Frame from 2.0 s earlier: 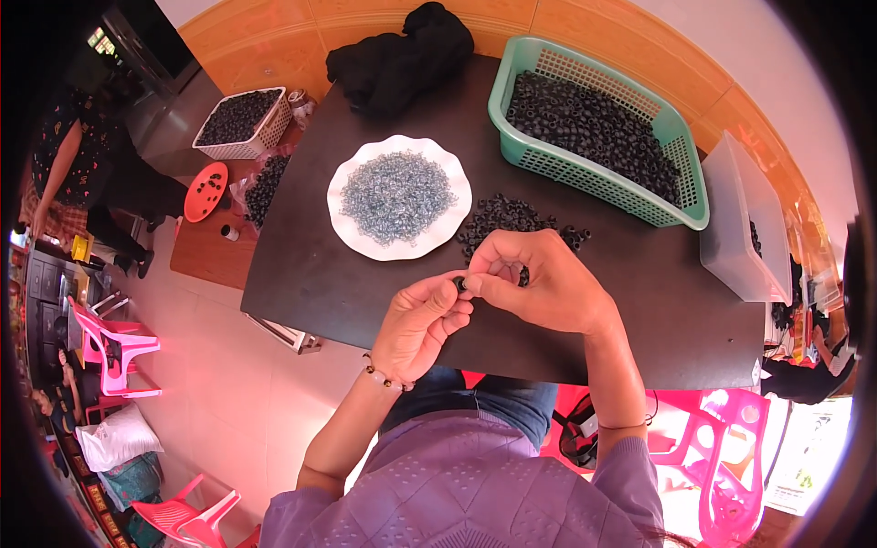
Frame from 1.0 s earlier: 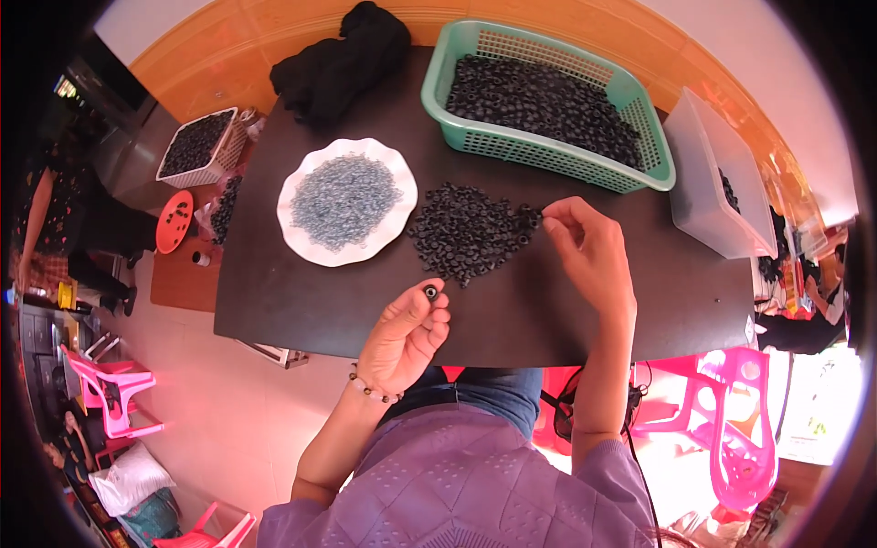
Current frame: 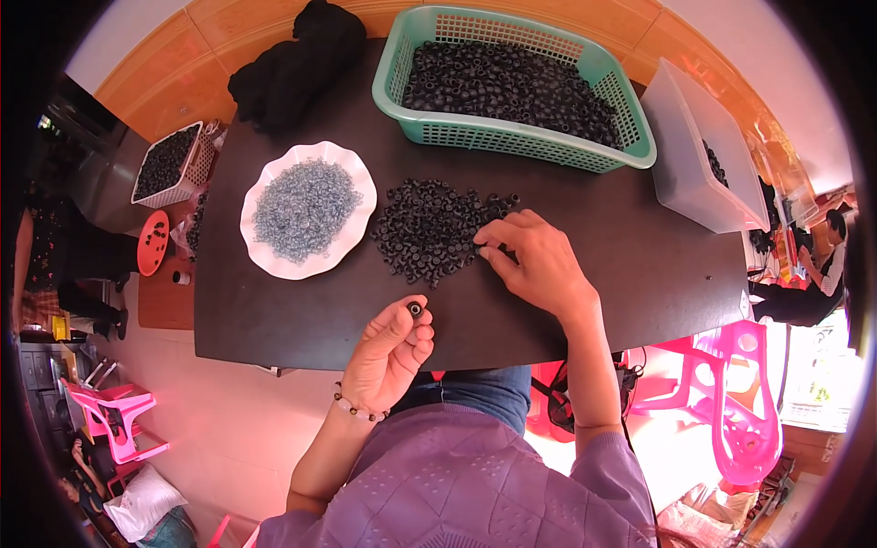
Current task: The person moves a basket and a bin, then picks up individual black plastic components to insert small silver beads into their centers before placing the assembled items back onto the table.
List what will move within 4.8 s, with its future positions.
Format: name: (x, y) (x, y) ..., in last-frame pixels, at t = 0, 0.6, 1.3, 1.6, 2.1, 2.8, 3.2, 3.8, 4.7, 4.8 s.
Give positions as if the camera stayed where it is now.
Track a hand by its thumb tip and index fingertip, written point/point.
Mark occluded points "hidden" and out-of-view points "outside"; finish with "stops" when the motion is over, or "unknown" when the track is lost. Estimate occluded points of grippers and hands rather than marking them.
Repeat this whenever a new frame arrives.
black round plastic component: (414, 310) (418, 303) (436, 303) (441, 306) (451, 310) (461, 327) (461, 329) (459, 332) (473, 365) (473, 365)
small black plastic cap: hidden hidden (490, 296) (500, 294) (496, 298) (474, 326) (472, 328) (467, 332) (484, 366) (484, 366)
left hand: (398, 311)/(419, 300) (399, 306)/(421, 295) (416, 305)/(439, 293) unknown
right hand: (495, 249)/(489, 238) (488, 250)/(481, 240) (500, 291)/(481, 286) (512, 283)/(496, 282) (511, 290)/(496, 290) (485, 321)/(482, 320) (480, 323)/(479, 322) (474, 333)/(478, 329) (504, 368)/(448, 350) (503, 368)/(449, 351)

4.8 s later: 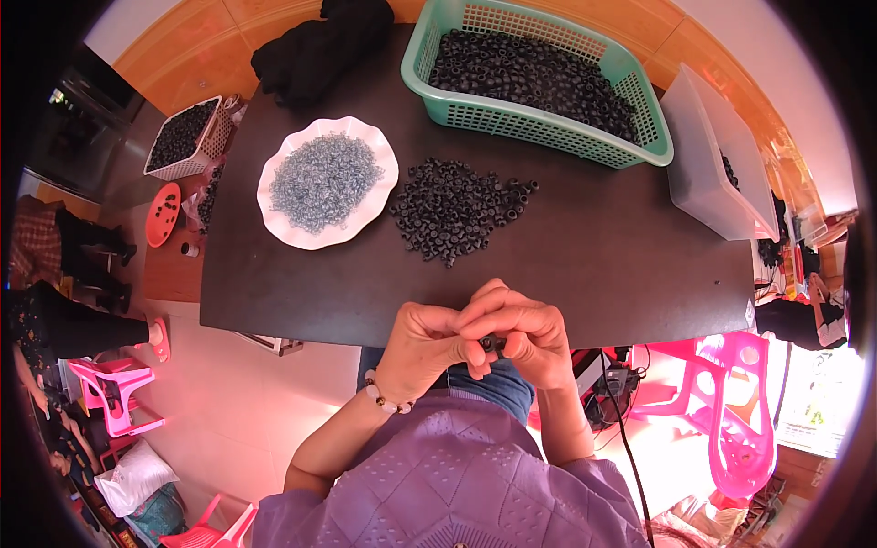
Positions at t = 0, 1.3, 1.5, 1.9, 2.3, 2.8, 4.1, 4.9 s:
black round plastic component: (488, 342) (494, 355) (491, 317) (531, 270) hidden hidden hidden hidden
left hand: (480, 344)/(487, 341) (479, 360)/(498, 359) (477, 321)/(495, 338) (512, 273)/(531, 302) (466, 254)/(516, 270) (379, 272)/(411, 286) (427, 275)/(462, 296) (439, 259)/(471, 265)
right hand: (520, 345)/(464, 327) (517, 363)/(476, 349) (516, 319)/(472, 311) (550, 275)/(507, 268) (763, 176)/(756, 166) (719, 136)/(720, 139) (527, 194)/(525, 179) (498, 257)/(498, 234)

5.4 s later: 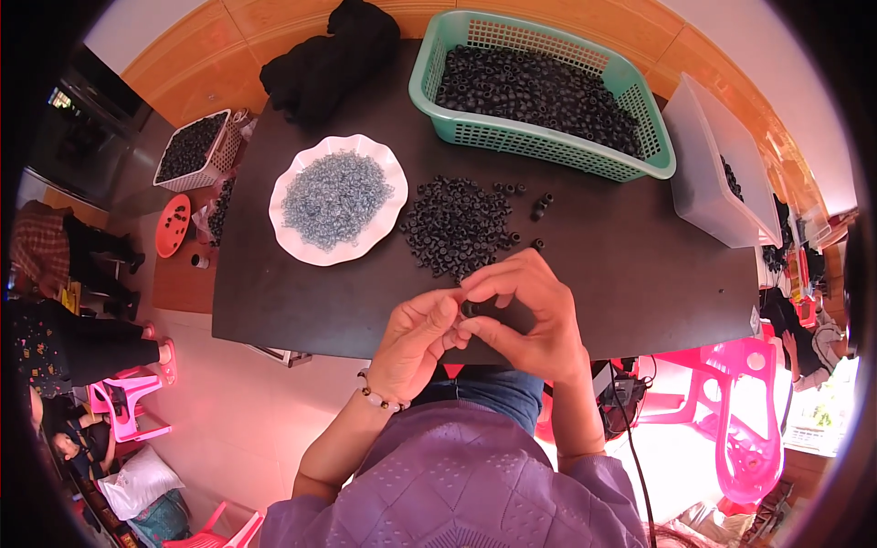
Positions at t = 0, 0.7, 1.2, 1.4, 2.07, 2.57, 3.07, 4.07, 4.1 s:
black round plastic component: (469, 308) (442, 316) (426, 319) (406, 301) (374, 286) (365, 262) (371, 250) (354, 257) (353, 258)
small silver bead: hidden hidden hidden hidden hidden (356, 188) (385, 237) hidden hidden
left hand: (442, 300)/(469, 295) (418, 308)/(447, 305) (404, 315)/(433, 311) (391, 304)/(415, 300) (360, 288)/(381, 284) (346, 265)/(376, 256) (351, 260)/(378, 245) (337, 263)/(361, 254) (336, 263)/(359, 254)
right hand: (473, 323)/(478, 297) (455, 326)/(450, 303) (437, 323)/(435, 297) (414, 246)/(410, 227) (345, 196)/(347, 187) (361, 180)/(360, 183) (393, 226)/(386, 224) (357, 174)/(354, 175) (358, 173)/(354, 175)

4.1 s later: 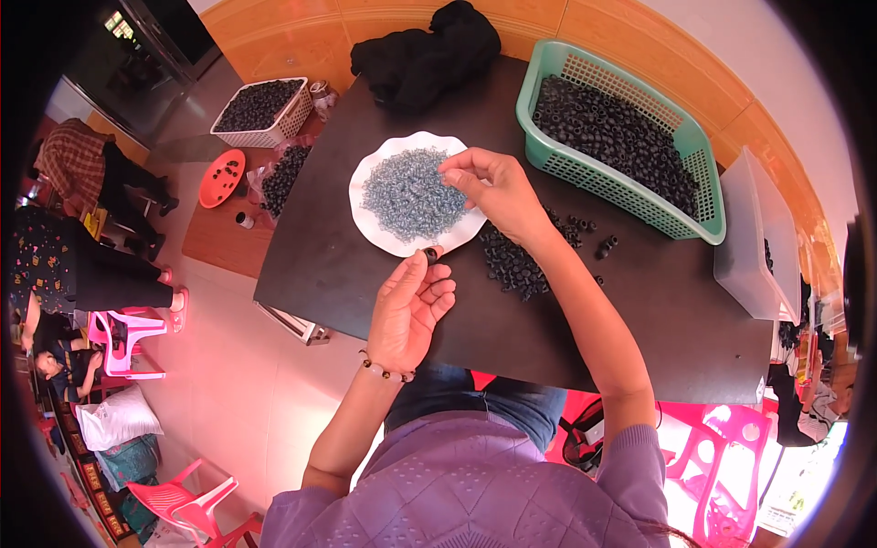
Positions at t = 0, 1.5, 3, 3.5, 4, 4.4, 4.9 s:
black round plastic component: (430, 255) (494, 293) (493, 295) (506, 294) (515, 297) (514, 299) (530, 309)
small black plastic cap: hidden hidden hidden (576, 267) (583, 292) (574, 298) (568, 316)
left hand: (414, 256)/(435, 252) (479, 291)/(503, 281) (480, 294)/(501, 289) (491, 293)/(514, 289) (500, 294)/(524, 292) (499, 295)/(522, 293) (514, 309)/(534, 304)
right hand: (451, 174)/(444, 175) (523, 301)/(513, 291) (577, 281)/(581, 270) (583, 276)/(581, 268) (595, 286)/(577, 280) (585, 296)/(569, 284) (578, 314)/(574, 306)

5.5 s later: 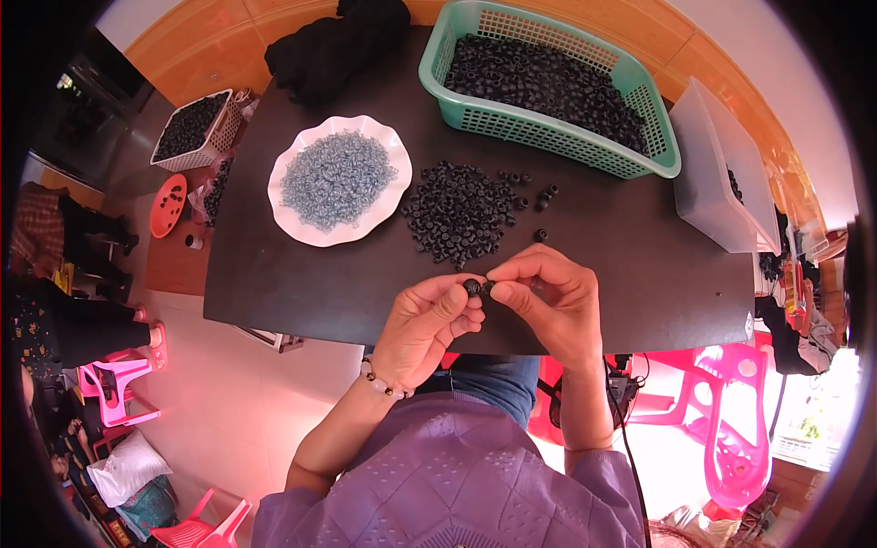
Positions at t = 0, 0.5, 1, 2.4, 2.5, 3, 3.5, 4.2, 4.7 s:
black round plastic component: (471, 288) (472, 289) (472, 291) (487, 318) (488, 317) (487, 313) (488, 316) (490, 331) (495, 327)
small black plastic cap: (488, 288) (482, 290) (482, 292) (500, 319) (500, 320) (500, 314) (500, 318) hidden hidden
right hand: (496, 292)/(496, 277) (491, 294)/(492, 279) (491, 297)/(491, 282) (515, 328)/(477, 290) (516, 329)/(473, 288) (513, 317)/(485, 284) (502, 325)/(506, 311) (508, 355)/(476, 308) (511, 349)/(485, 305)

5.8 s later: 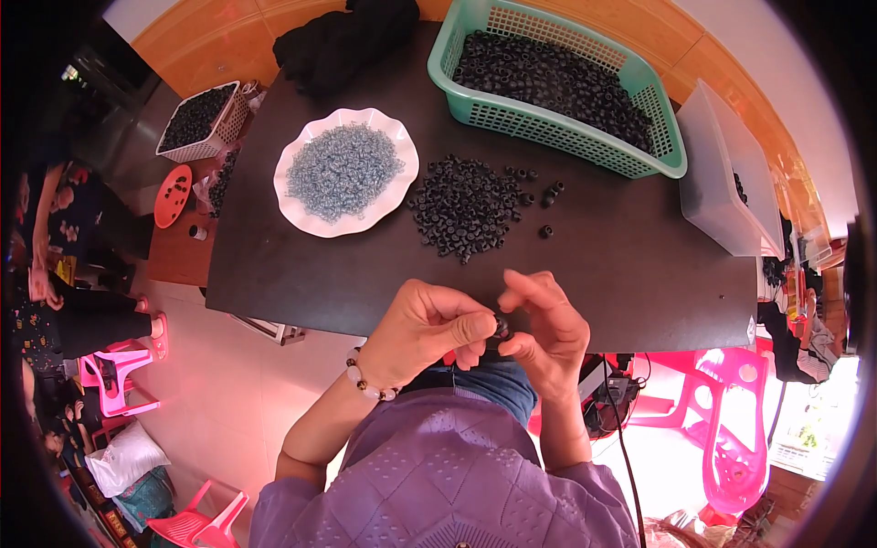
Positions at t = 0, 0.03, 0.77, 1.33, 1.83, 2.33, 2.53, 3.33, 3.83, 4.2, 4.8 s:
black round plastic component: (500, 327) (500, 329) (514, 335) (504, 301) (610, 196) (669, 116) (661, 122) (639, 132) hidden hidden hidden
black cloth: (345, 42) (345, 42) (345, 42) (345, 42) (345, 42) (345, 42) (345, 42) (354, 31) (352, 30) (341, 23) (341, 24)
left hand: (487, 317)/(492, 326) (487, 319)/(491, 329) (507, 328)/(509, 345) (492, 297)/(502, 319) (406, 227)/(430, 230) (275, 110)/(271, 109) (320, 74)/(300, 76) (348, 73)/(342, 29) (339, 82)/(324, 29) (333, 93)/(309, 53) (342, 87)/(306, 78)
right hand: (505, 345)/(506, 289) (502, 352)/(501, 292) (503, 348)/(500, 308) (493, 319)/(493, 287) (611, 203)/(602, 183) (667, 118)/(664, 104) (665, 124)/(663, 115) (636, 133)/(639, 125) (392, 64)/(399, 59) (336, 46)/(349, 63) (355, 24)/(363, 38)

